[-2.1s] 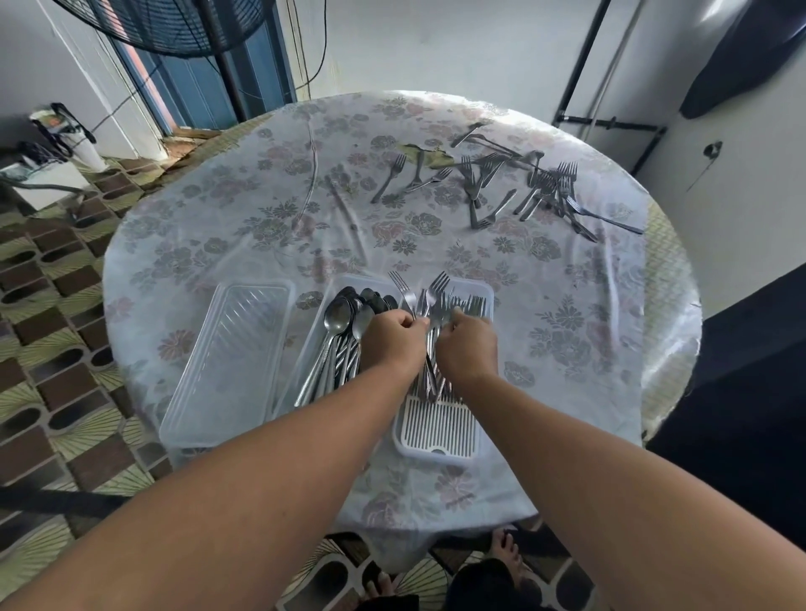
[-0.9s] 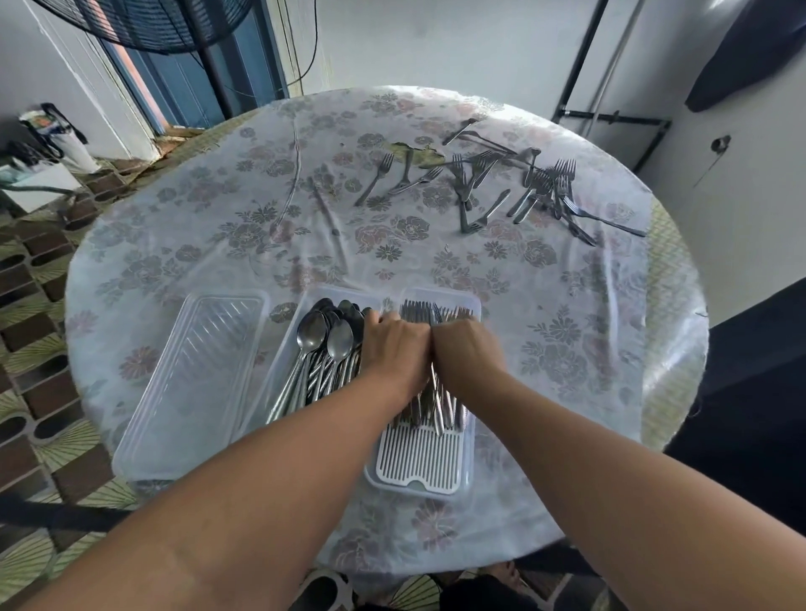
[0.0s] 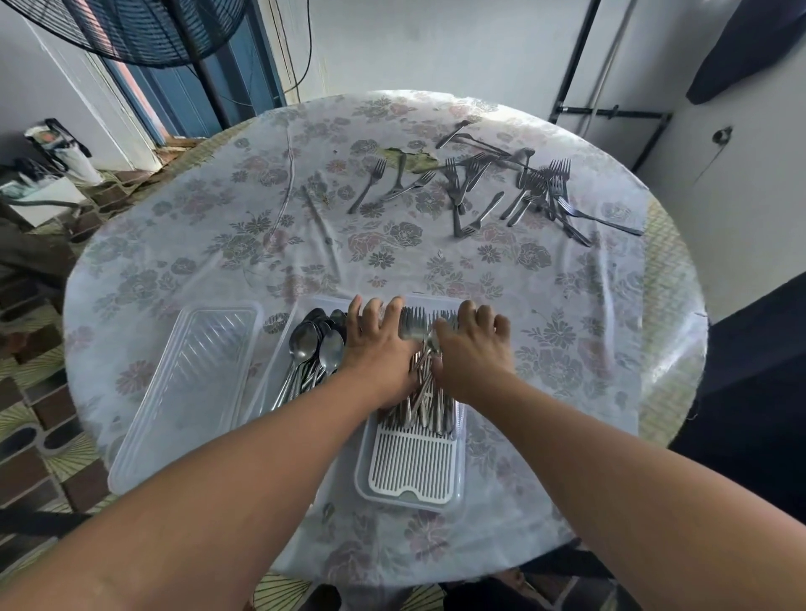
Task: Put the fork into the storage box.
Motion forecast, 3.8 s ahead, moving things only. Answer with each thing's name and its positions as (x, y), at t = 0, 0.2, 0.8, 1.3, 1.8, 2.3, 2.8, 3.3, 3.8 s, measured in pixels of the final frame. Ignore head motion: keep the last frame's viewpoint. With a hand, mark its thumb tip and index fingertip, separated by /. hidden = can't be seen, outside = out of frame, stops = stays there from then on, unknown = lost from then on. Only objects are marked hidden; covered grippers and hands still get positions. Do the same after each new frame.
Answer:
bunch of steel forks: (563, 219) (563, 219) (563, 219) (563, 219) (563, 219) (563, 219) (563, 219) (568, 225) (546, 227)
bunch of steel forks: (600, 220) (600, 220) (600, 220) (600, 220) (600, 220) (600, 220) (600, 220) (593, 218) (584, 188)
left hand: (424, 373)/(426, 341) (430, 361)/(420, 337) (424, 381)/(421, 340) (432, 389)/(428, 362) (436, 297)/(434, 293) (536, 257)/(532, 269) (563, 234)/(559, 244) (585, 208)/(577, 216) (560, 223)/(550, 224)
right hand: (435, 356)/(442, 322) (433, 359)/(430, 323) (429, 357)/(425, 331) (420, 360)/(433, 336) (447, 296)/(452, 278) (554, 252)/(548, 249) (594, 234)/(588, 236) (584, 208)/(584, 206) (579, 204)/(586, 212)

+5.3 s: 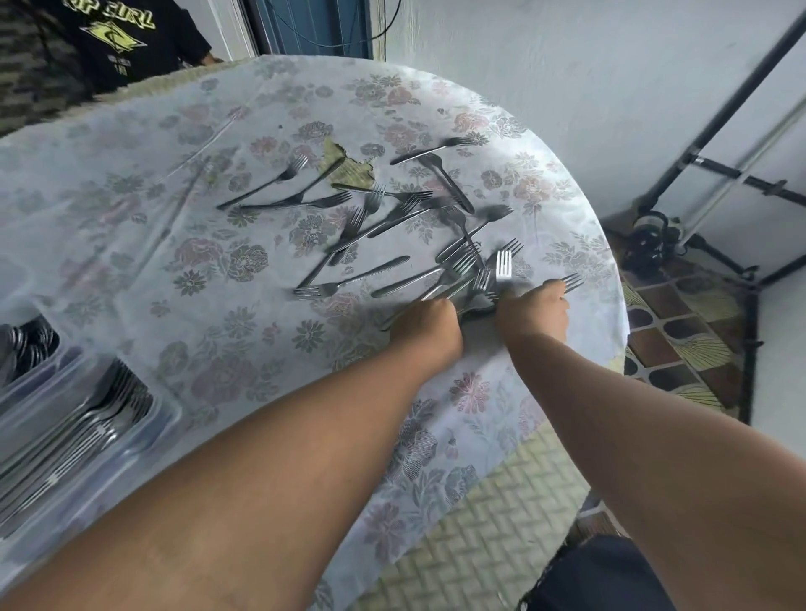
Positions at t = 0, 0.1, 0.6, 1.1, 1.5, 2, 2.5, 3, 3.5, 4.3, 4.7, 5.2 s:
bunch of steel forks: (451, 309) (446, 309) (439, 327) (404, 312) (403, 303) (407, 300) (350, 281) (220, 316) (165, 332) (79, 419) (85, 437) (88, 440)
bunch of steel forks: (516, 297) (514, 298) (512, 301) (524, 289) (512, 290) (494, 296) (427, 282) (259, 328) (201, 341) (46, 444) (53, 446) (71, 459)
left hand: (446, 327)/(443, 326) (448, 333)/(437, 333) (439, 341)/(429, 329) (412, 313)/(391, 298) (421, 305)/(408, 304) (404, 322)/(390, 327) (348, 299)/(359, 307) (202, 338)/(216, 347) (112, 338)/(139, 332) (27, 424)/(27, 426) (43, 434)/(44, 427) (34, 424)/(40, 427)
right hand: (511, 285)/(542, 295) (502, 275)/(538, 294) (500, 291)/(517, 297) (528, 297)/(534, 290) (496, 295)/(524, 295) (497, 310)/(512, 304) (418, 293)/(410, 306) (252, 331)/(245, 342) (187, 327)/(182, 359) (44, 428)/(18, 486) (48, 432)/(37, 474) (62, 459)/(66, 478)

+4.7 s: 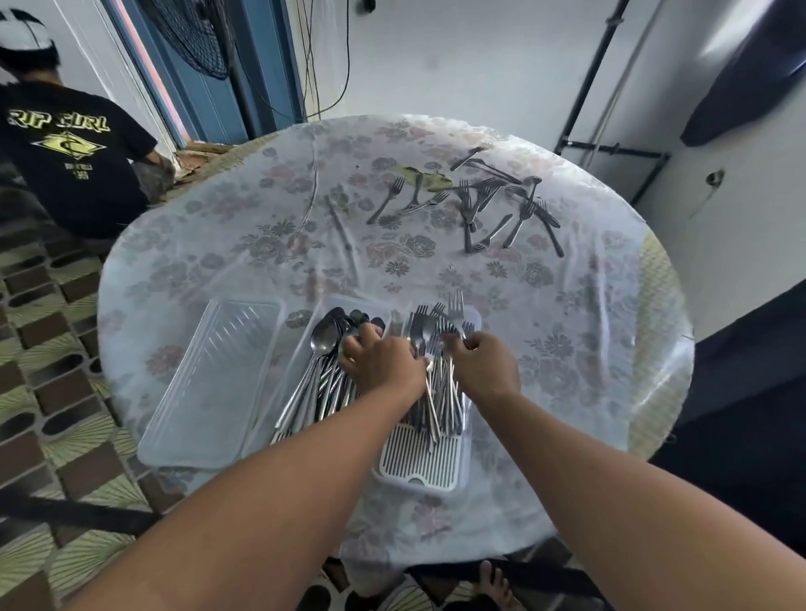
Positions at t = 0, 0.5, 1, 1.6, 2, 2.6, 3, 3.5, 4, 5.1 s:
bunch of steel forks: (453, 346) (464, 352) (450, 366) (451, 358) (445, 365) hidden hidden hidden hidden hidden
left hand: (426, 354)/(411, 359) (419, 350)/(410, 359) (415, 362)/(405, 362) (431, 374)/(413, 368) (418, 350)/(412, 349) (404, 349)/(411, 307) (432, 359)/(421, 341) (433, 345)/(423, 324) (443, 365)/(424, 360) (427, 348)/(417, 338)
right hand: (453, 334)/(459, 362) (475, 342)/(475, 358) (446, 349)/(452, 355) (448, 337)/(442, 352) (438, 339)/(456, 316) (442, 345)/(464, 326) (447, 320)/(454, 324) (439, 321)/(438, 320) (447, 299)/(450, 293) (443, 365)/(463, 344)

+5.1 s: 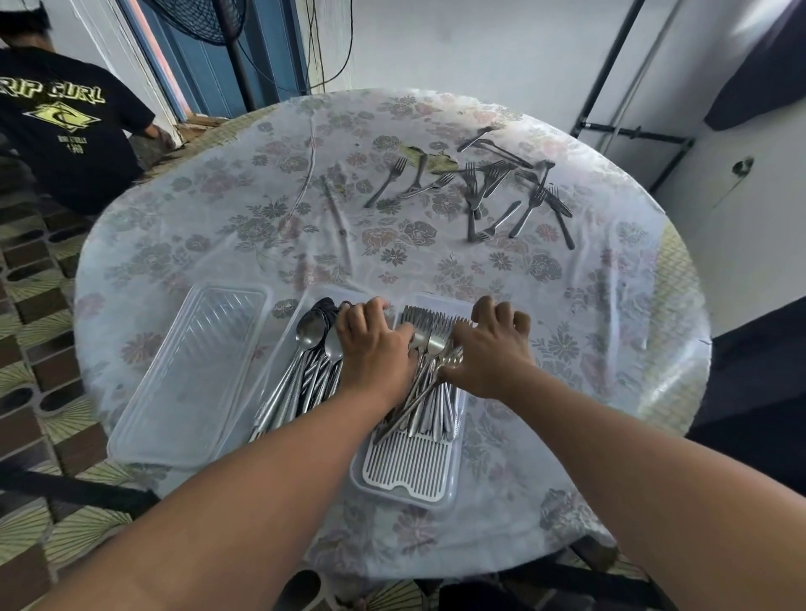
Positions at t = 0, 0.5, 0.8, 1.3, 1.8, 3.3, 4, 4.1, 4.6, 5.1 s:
handful of silver forks: (524, 215) (524, 215) (524, 215) (524, 215) (524, 215) (524, 215) (531, 217) (531, 216) (516, 215) (509, 225)
handful of silver forks: (560, 222) (560, 222) (560, 222) (560, 222) (560, 222) (560, 222) (551, 196) (550, 195) (563, 189) (536, 192)
left hand: (418, 348)/(408, 337) (418, 360)/(415, 362) (425, 357)/(418, 356) (455, 378)/(451, 354) (460, 372)/(452, 349) (537, 215)/(534, 221) (566, 219)/(560, 218) (563, 216)/(560, 217) (536, 202)/(523, 200) (524, 219)/(518, 219)
right hand: (435, 368)/(458, 344) (454, 321)/(463, 304) (437, 349)/(465, 332) (440, 345)/(472, 321) (458, 331)/(473, 311) (549, 215)/(547, 217) (555, 198)/(558, 195) (551, 199)/(555, 197) (569, 187)/(568, 186) (544, 179)/(554, 187)

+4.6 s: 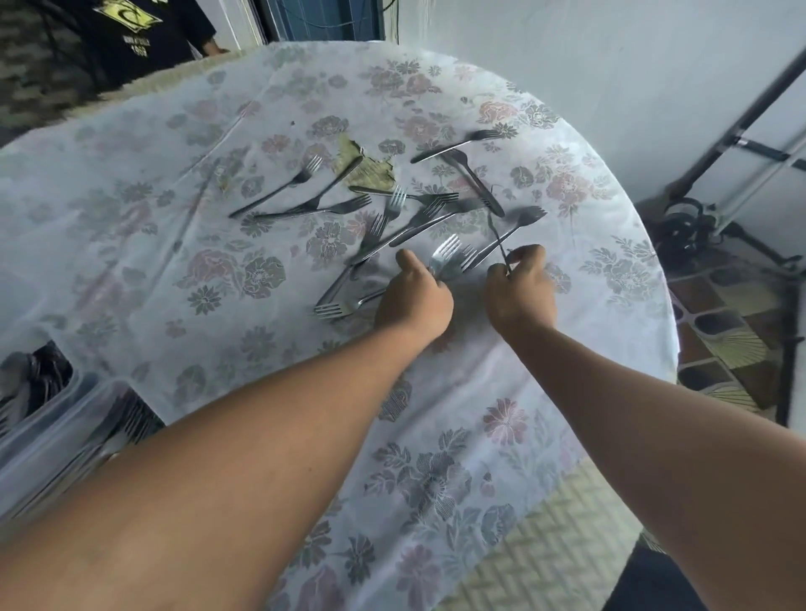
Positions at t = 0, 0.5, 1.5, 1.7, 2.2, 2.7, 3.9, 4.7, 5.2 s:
handful of silver forks: (428, 280) (424, 288) (383, 289) (369, 288) (338, 285) (292, 257) (139, 327) (6, 369) (75, 449)
handful of silver forks: (506, 265) (484, 250) (450, 234) (419, 239) (392, 247) (372, 242) (150, 384) (120, 435) (93, 460)
left hand: (428, 279)/(414, 269) (417, 295)/(413, 290) (384, 289)/(376, 289) (369, 283)/(363, 288) (337, 289)/(327, 297) (286, 265)/(276, 265) (83, 339)/(100, 356) outside outside/(2, 489)
right hand: (506, 268)/(513, 263) (488, 238)/(518, 251) (430, 230)/(450, 252) (410, 237)/(411, 236) (391, 249)/(389, 252) (355, 255)/(364, 254) (128, 364)/(124, 379) (110, 442)/(124, 421) (78, 446)/(105, 425)

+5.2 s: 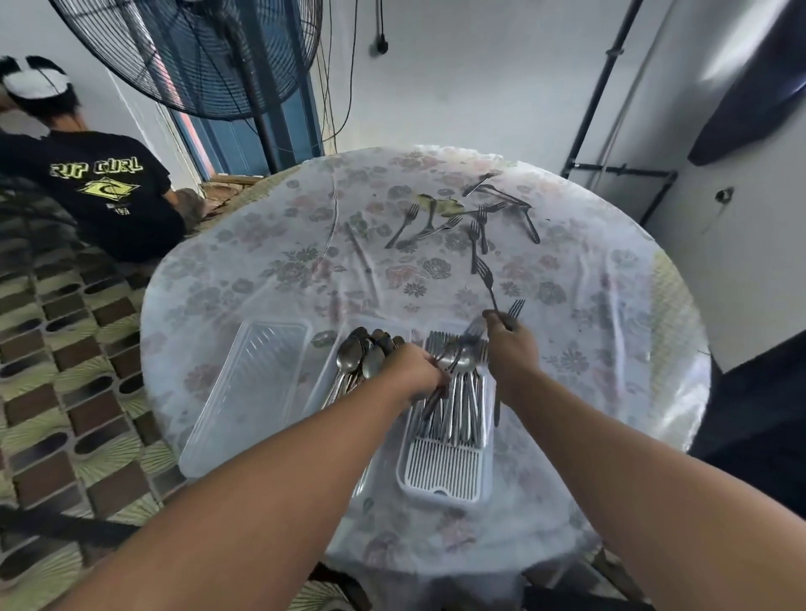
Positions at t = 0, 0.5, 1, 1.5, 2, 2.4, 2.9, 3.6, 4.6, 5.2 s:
handful of silver forks: (438, 365) (442, 362) (424, 362) (419, 360) (437, 360) (432, 356) (414, 325) (408, 368) hidden hidden
handful of silver forks: (501, 321) (467, 360) (450, 374) (448, 389) (464, 405) (464, 405) (464, 405) hidden hidden hidden
left hand: (444, 377)/(439, 379) (434, 365)/(424, 359) (415, 372)/(417, 377) (420, 363)/(424, 365) (443, 353)/(451, 361) (447, 360)/(436, 356) (416, 319)/(426, 331) (404, 339)/(390, 334) (432, 372)/(444, 339) (471, 373)/(450, 361)
right hand: (494, 315)/(484, 314) (466, 368)/(449, 372) (468, 369)/(457, 381) (455, 344)/(482, 343) (468, 345)/(457, 349) (465, 341)/(458, 359) (461, 351)/(457, 361) (463, 344)/(479, 300) (460, 383)/(474, 364) (476, 372)/(479, 347)

